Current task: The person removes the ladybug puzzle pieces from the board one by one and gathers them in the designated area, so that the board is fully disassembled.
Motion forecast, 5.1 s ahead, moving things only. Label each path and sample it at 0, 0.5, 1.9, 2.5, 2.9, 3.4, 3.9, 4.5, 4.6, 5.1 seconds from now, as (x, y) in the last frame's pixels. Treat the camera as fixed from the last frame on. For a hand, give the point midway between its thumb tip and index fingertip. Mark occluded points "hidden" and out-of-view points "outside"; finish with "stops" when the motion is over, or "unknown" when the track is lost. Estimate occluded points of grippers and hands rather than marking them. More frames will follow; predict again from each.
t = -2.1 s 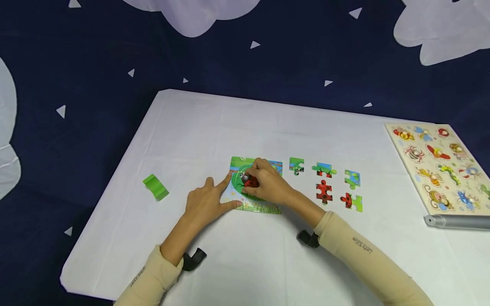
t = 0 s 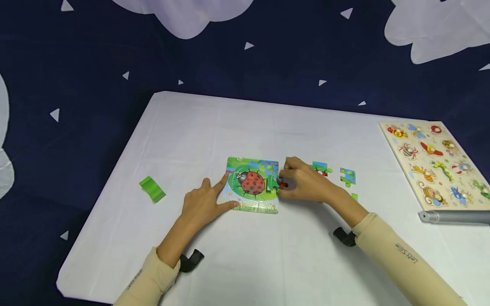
ladybug head jigsaw piece: (276, 184) (289, 184) (294, 183) stops
light green corner jigsaw piece: (266, 201) (266, 201) (266, 201) (267, 199) (267, 199) (267, 198) (276, 198) (320, 209) (326, 213) (347, 223)
left hand: (233, 189) (234, 189) (249, 202) stops
right hand: (281, 188) (294, 187) (269, 201) (268, 202) (271, 199) (272, 199) (280, 198) (324, 211) (331, 214) (351, 223)

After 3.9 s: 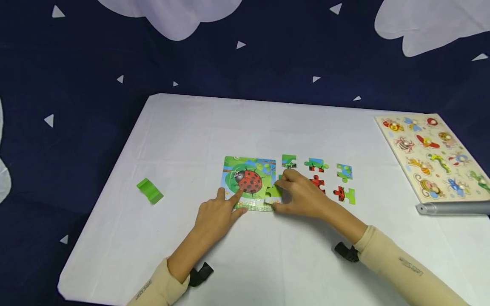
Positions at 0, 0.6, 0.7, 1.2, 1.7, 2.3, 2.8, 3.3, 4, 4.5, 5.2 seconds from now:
light green corner jigsaw piece: (273, 196) (316, 205) (322, 209) (344, 218) (345, 218) hidden hidden (346, 213) stops
grass edge jigsaw piece with ladybug legs: (248, 198) (248, 198) (248, 198) (248, 198) (248, 198) (248, 198) (248, 198) (248, 198) (248, 196) (256, 192) (302, 206)
left hand: (246, 200) (245, 200) (245, 200) (245, 200) (244, 199) (235, 201) stops
right hand: (276, 196) (320, 207) (328, 210) (348, 219) (347, 219) (318, 213) (281, 203) (255, 198) (256, 198) (265, 195) (311, 208)

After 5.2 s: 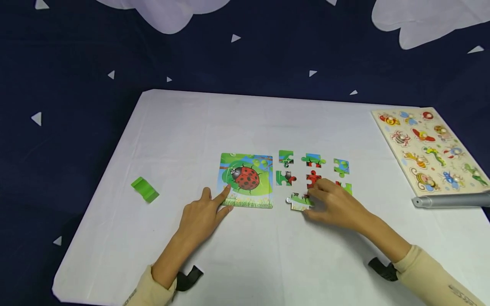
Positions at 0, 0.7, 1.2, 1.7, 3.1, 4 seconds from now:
grass edge jigsaw piece with ladybug legs: (300, 202) (310, 205) (306, 202) hidden hidden hidden
grass and leaf corner jigsaw piece: (232, 194) (232, 194) (232, 194) (232, 194) (228, 194) (242, 188)
right hand: (309, 205) (318, 210) (293, 205) (249, 196) (232, 191) (247, 190)

